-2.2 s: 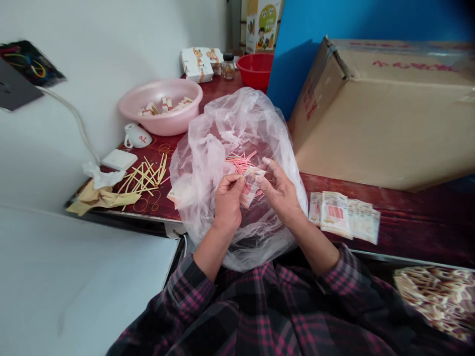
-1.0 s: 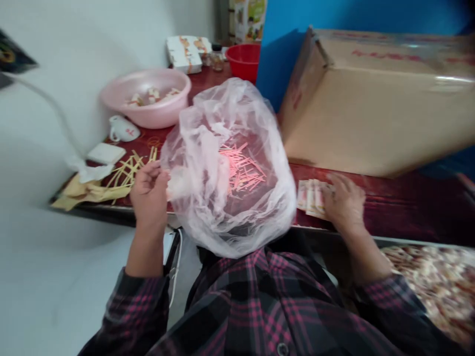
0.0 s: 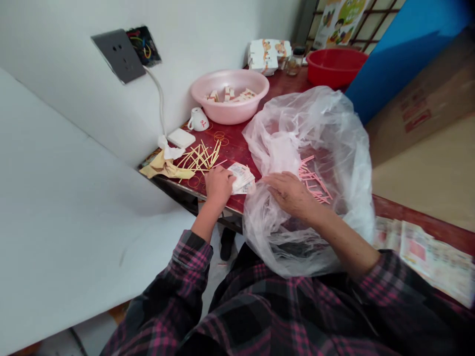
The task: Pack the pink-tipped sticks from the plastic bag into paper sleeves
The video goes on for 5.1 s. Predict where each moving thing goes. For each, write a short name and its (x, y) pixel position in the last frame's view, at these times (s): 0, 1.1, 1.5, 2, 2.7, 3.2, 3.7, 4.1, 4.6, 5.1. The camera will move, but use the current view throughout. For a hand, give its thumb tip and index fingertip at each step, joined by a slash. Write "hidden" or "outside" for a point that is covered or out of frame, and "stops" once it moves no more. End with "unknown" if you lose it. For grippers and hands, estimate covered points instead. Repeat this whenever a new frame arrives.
printed paper sleeve: (240, 178) (293, 193) (321, 208) (304, 195) (294, 202) (292, 211) (294, 212) (308, 209) stops
bunch of pink sticks: hidden hidden hidden hidden hidden (286, 159) (317, 156) (317, 170) (318, 171) (355, 171)
left hand: (231, 177)/(233, 178) (282, 193)/(285, 197) (309, 211)/(313, 194) (291, 189)/(292, 194) (282, 197)/(288, 197) (283, 199)/(286, 203) (285, 199)/(286, 202) (315, 178)/(317, 165) (291, 158)/(319, 159) (300, 196)/(304, 189)
right hand: (268, 187)/(257, 184) (300, 181)/(293, 199) (326, 208)/(319, 213) (326, 175)/(324, 188) (294, 161)/(288, 162) (294, 160)/(290, 160) (310, 161)/(309, 168) (302, 178)/(294, 178) (315, 158)/(309, 159) (341, 159)/(339, 169)

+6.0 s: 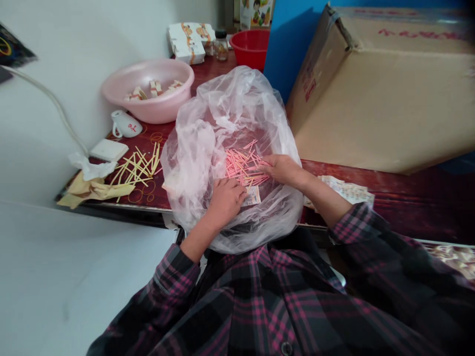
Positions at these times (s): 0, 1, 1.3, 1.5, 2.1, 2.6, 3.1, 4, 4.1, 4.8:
printed paper sleeve: (250, 196) (251, 196) (250, 194) (250, 195) (254, 196) (250, 191) (248, 183) (249, 179) (247, 179) (252, 186)
bunch of pink sticks: (264, 165) (261, 162) (256, 181) (259, 181) (264, 173) (264, 168) (269, 168) (273, 168) (273, 169) (274, 174)
left hand: (244, 192)/(245, 193) (252, 172)/(255, 163) (241, 193)/(242, 192) (244, 195)/(242, 191) (263, 176)/(260, 159) (242, 192)/(241, 193) (239, 181)/(239, 188) (241, 174)/(241, 180) (238, 172)/(237, 179) (246, 178)/(246, 181)
right hand: (259, 167)/(260, 172) (254, 164)/(255, 174) (256, 184)/(252, 185) (257, 183)/(256, 185) (247, 180)/(255, 182) (255, 165)/(257, 177) (255, 165)/(266, 179) (257, 166)/(267, 179) (257, 170)/(264, 179) (256, 181)/(265, 186)

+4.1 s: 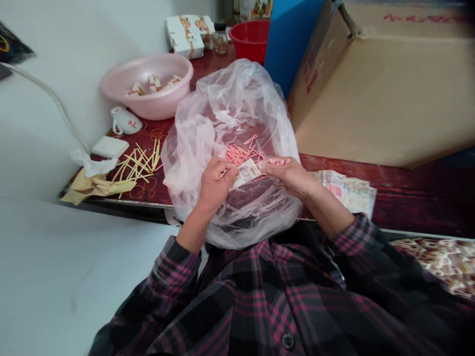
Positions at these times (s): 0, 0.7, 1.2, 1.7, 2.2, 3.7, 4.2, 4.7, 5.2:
printed paper sleeve: (246, 173) (252, 180) (252, 178) (255, 180) (250, 177) (254, 180) (254, 184) (253, 180) (254, 168)
bunch of pink sticks: (273, 163) (274, 168) (271, 172) (286, 150) (281, 167) hidden (274, 167) hidden hidden
left hand: (238, 167)/(237, 174) (245, 172)/(245, 176) (245, 175)/(244, 180) (248, 173)/(246, 178) (243, 169)/(244, 174) (249, 170)/(251, 174) (255, 170)/(251, 174) (251, 164)/(248, 173) unknown
right hand: (256, 164)/(264, 174) (256, 176)/(265, 180) (257, 170)/(269, 178) (270, 110)/(258, 134) (254, 164)/(262, 171) unknown

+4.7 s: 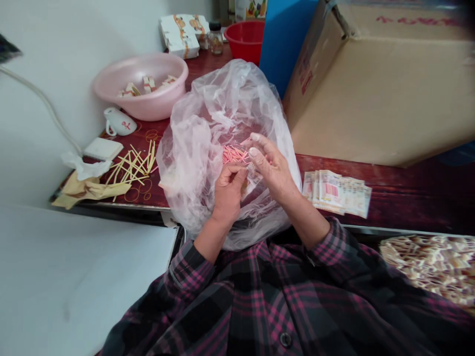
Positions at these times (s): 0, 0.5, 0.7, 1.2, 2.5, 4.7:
printed paper sleeve: (250, 182) (251, 170) (250, 173) (313, 179) (329, 191) (329, 191)
bunch of pink sticks: hidden hidden hidden hidden (245, 168) (249, 148)
right hand: (246, 150)/(239, 142) (247, 165)/(249, 170) (251, 168)/(250, 167) (311, 171)/(305, 164) (258, 172)/(254, 173) (237, 144)/(242, 147)

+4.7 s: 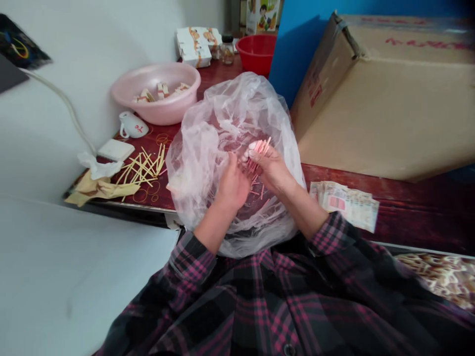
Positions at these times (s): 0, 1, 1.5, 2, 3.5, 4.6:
translucent plastic bag: (235, 162) (233, 174) (239, 169) stops
printed paper sleeve: hidden hidden (174, 185) (187, 182) (257, 178) (261, 178)
bunch of pink sticks: (258, 156) (261, 166) (244, 170) (248, 168) (283, 170) (282, 175)
left hand: (230, 154)/(253, 150) (197, 168)/(184, 154) (202, 168)/(208, 163) (177, 173)/(182, 178) (254, 175)/(251, 173) (259, 176)/(256, 181)
right hand: (246, 153)/(251, 155) (246, 165)/(257, 168) (228, 169)/(237, 178) (231, 168)/(241, 175) (263, 169)/(275, 181) (262, 176)/(273, 182)

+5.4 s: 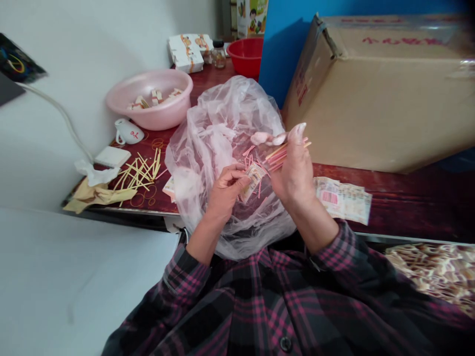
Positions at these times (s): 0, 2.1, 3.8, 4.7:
printed paper sleeve: (252, 181) (250, 174) (306, 200) (306, 200)
printed paper sleeve: (170, 188) (170, 188) hidden (196, 166)
left hand: (251, 177)/(246, 182) (249, 174)/(242, 161) unknown
right hand: (290, 122)/(262, 145) (249, 168)/(247, 162) (196, 196)/(182, 192) (199, 153)/(206, 174)

